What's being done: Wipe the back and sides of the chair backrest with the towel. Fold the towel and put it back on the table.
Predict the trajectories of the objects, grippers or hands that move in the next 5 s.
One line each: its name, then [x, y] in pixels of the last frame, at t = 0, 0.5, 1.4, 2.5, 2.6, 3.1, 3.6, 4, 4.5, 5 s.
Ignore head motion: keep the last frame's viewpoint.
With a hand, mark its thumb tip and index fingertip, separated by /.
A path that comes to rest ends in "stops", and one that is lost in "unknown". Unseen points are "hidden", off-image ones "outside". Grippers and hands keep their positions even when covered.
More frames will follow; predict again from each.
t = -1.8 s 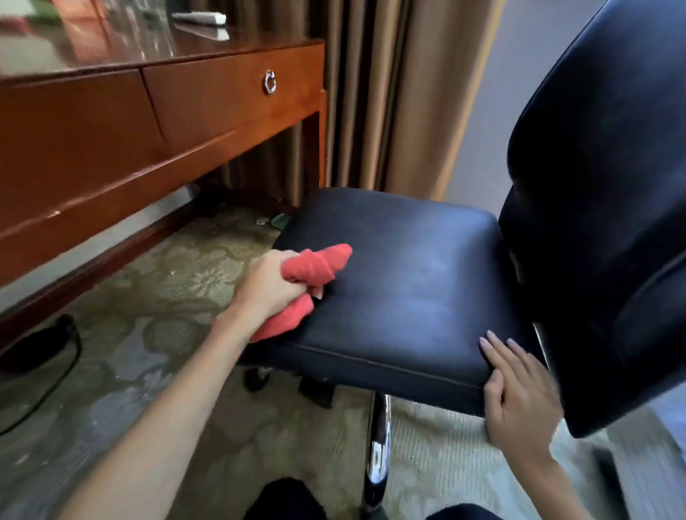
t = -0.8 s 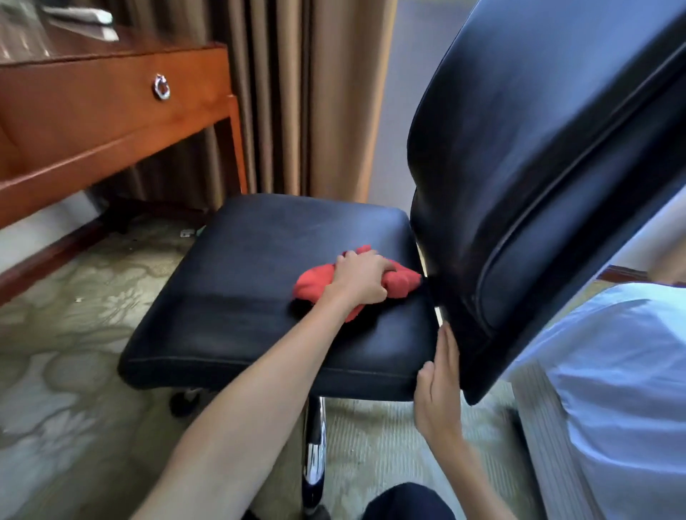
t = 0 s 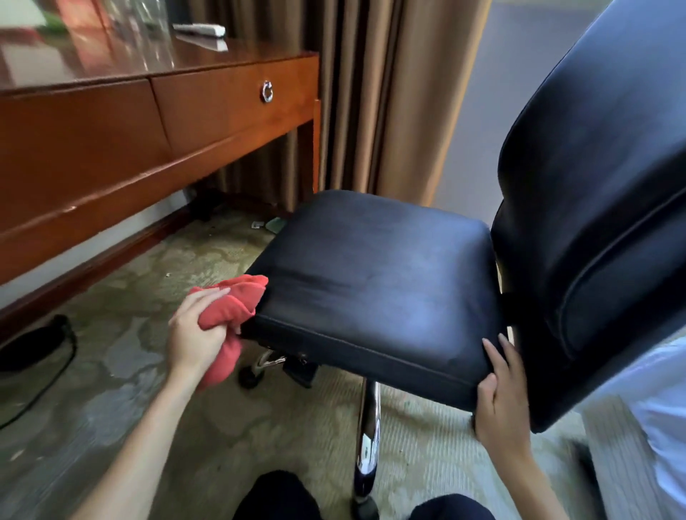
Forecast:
red towel: [225, 319] [371, 286] [235, 352] [216, 435] [256, 391] [342, 298] [332, 20] hidden hidden hidden
left hand: [217, 327]/[225, 295] [386, 309]/[415, 299] [243, 286]/[241, 311] [171, 506]/[156, 387] [218, 437]/[186, 356] [314, 273]/[307, 242] outside unknown
right hand: [494, 374]/[488, 343] [422, 327]/[445, 303] [277, 283]/[296, 216] [209, 326]/[204, 311] [259, 304]/[249, 285] [360, 260]/[354, 257] [433, 23]/[425, 23] outside unknown

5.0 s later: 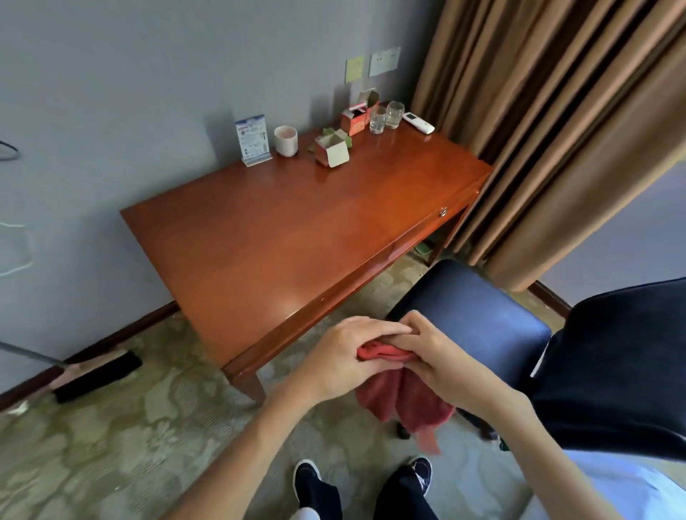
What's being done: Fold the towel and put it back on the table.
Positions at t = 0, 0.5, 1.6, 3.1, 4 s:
red towel: [400, 386] [411, 321] [322, 254] [254, 232] [263, 255]
left hand: [402, 358]/[411, 319] [419, 278]/[410, 263] [307, 309]/[301, 302] [221, 283]/[227, 261] [228, 272]/[212, 271]
right hand: [388, 357]/[371, 348] [420, 309]/[430, 282] [368, 195]/[336, 180] [297, 204]/[293, 210] [284, 255]/[271, 247]

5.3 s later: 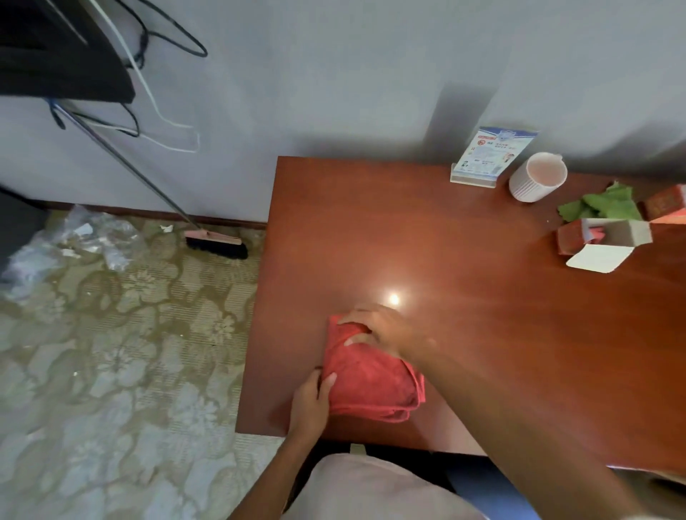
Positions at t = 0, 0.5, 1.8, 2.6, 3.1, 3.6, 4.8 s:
red towel: [371, 372] [368, 370] [348, 377] [349, 377] [346, 381] [351, 385] [345, 376]
left hand: [333, 374]/[333, 376] [353, 384]/[324, 366] [315, 317]/[310, 306] [324, 428]/[334, 420] [307, 440]/[317, 428] [349, 379]/[347, 342] [299, 448]/[312, 403]
right hand: [344, 343]/[340, 322] [336, 339]/[329, 308] [382, 363]/[404, 332] [382, 430]/[373, 409] [386, 440]/[373, 417] [363, 371]/[375, 340] [370, 456]/[376, 407]

